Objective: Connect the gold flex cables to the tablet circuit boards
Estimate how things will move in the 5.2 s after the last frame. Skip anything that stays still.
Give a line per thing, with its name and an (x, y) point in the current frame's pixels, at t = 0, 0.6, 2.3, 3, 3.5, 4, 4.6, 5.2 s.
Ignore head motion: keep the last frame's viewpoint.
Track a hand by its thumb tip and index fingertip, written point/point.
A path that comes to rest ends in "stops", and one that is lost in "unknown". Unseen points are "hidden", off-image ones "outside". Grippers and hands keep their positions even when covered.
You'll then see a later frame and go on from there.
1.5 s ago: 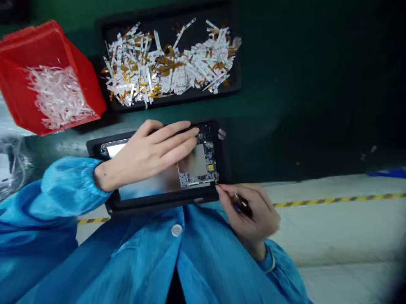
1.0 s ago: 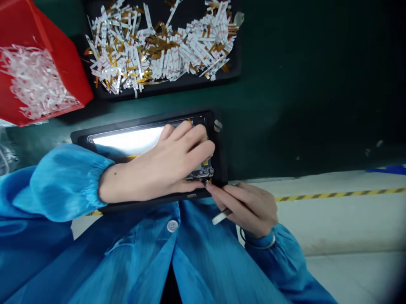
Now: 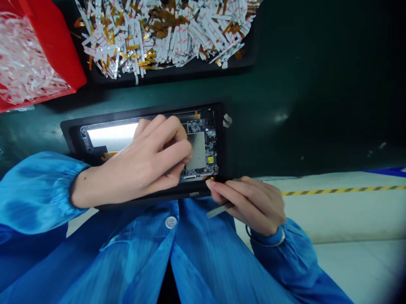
open tablet in black holder: (146, 155) (146, 155) (157, 112) hidden hidden hidden hidden hidden
metal tweezers: (222, 209) (212, 197) hidden hidden outside hidden hidden (225, 124)
white and gold flex cable strip: hidden hidden hidden hidden hidden outside hidden (185, 122)
left hand: (186, 165)/(184, 160) (185, 177)/(197, 168) unknown

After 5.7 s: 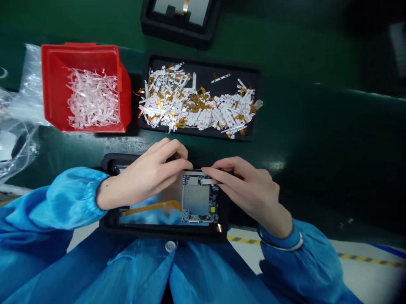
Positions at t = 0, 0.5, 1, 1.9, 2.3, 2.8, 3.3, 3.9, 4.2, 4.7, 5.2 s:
metal tweezers: (214, 181) (214, 178) (298, 168) (248, 151) (251, 150) (254, 150) (260, 154) (234, 242) (234, 249) (233, 254) (219, 262)
white and gold flex cable strip: (197, 171) (195, 171) (201, 172) (203, 174) (200, 172) (203, 172) stops
left hand: (181, 170)/(191, 168) (184, 176)/(195, 170) (192, 176)/(203, 169) (193, 178)/(207, 170) (213, 174)/(205, 167) (194, 191)/(206, 179) (192, 187)/(207, 179) (190, 189)/(203, 187) (199, 180)/(207, 169) (208, 181)/(213, 161) (210, 217)/(213, 215)
right hand: (212, 174)/(204, 172) (210, 169)/(203, 172) (263, 168)/(257, 170) (216, 167)/(238, 156) (219, 163)/(241, 153) (216, 169)/(242, 154) (220, 164)/(240, 160) (223, 230)/(223, 231) (218, 234)/(224, 239) (215, 229)/(217, 233) (216, 242)/(215, 239)

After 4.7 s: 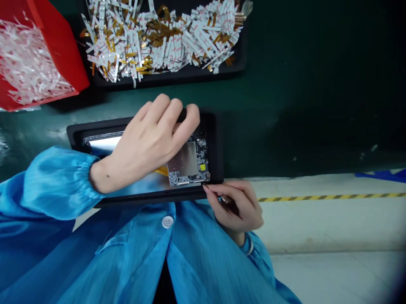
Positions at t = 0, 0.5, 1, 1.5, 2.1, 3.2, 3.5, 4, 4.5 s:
metal tweezers: (227, 203) (213, 214) (207, 209) (201, 204) (196, 200) (230, 182) (226, 183) (201, 200) (204, 197)
left hand: (184, 130)/(189, 108) (198, 172)/(200, 169) (178, 174)/(187, 173) (175, 180)/(192, 174) (174, 177)/(191, 179) (182, 192)/(194, 191) (178, 191)/(192, 195) (177, 186)/(187, 189) (180, 186)/(190, 186)
right hand: (208, 185)/(209, 187) (209, 196)/(206, 193) (209, 197)/(203, 191) (207, 196)/(202, 190) (204, 196)/(198, 190) (202, 187)/(217, 188) (200, 191)/(210, 183) (204, 187)/(202, 190) (205, 188)/(199, 188)

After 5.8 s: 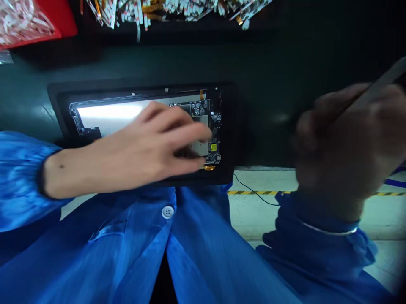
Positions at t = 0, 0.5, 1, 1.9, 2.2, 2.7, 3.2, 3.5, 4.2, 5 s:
open tablet in black holder: hidden hidden hidden (169, 122) (152, 152) (155, 150) stops
metal tweezers: (365, 97) hidden hidden hidden outside outside hidden hidden (244, 67) (219, 85)

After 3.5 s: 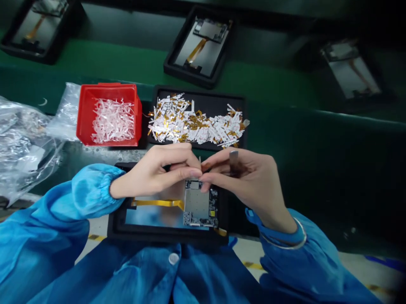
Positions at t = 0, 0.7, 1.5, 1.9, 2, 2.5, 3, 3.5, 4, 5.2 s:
metal tweezers: (234, 163) (233, 182) (220, 183) (245, 169) (256, 163) (244, 156) (243, 155) (241, 155) (243, 156) hidden
white and gold flex cable strip: (200, 166) (201, 174) (201, 175) (205, 176) (206, 176) (206, 175) (205, 175) (205, 175) (207, 177) hidden
right hand: (196, 181)/(204, 171) (217, 178)/(208, 178) (217, 180)/(206, 178) (260, 160)/(236, 167) (251, 153)/(241, 171) (225, 162)/(236, 157) (224, 163)/(234, 157) (221, 161)/(234, 155) (223, 163)/(237, 157) unknown

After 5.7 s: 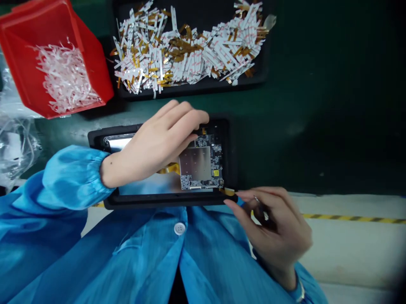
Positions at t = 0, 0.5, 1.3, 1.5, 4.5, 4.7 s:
open tablet in black holder: hidden hidden hidden hidden (141, 173) (149, 183)
metal tweezers: (263, 211) (234, 223) (226, 220) (222, 217) hidden outside
left hand: (196, 133)/(204, 123) (199, 141)/(198, 130) (199, 171)/(198, 174) (194, 173)/(194, 175) (118, 30)/(124, 100) (169, 137)/(161, 136)
right hand: (229, 196)/(238, 197) (218, 198)/(218, 202) (219, 203)/(216, 200) (220, 204)/(214, 199) unknown

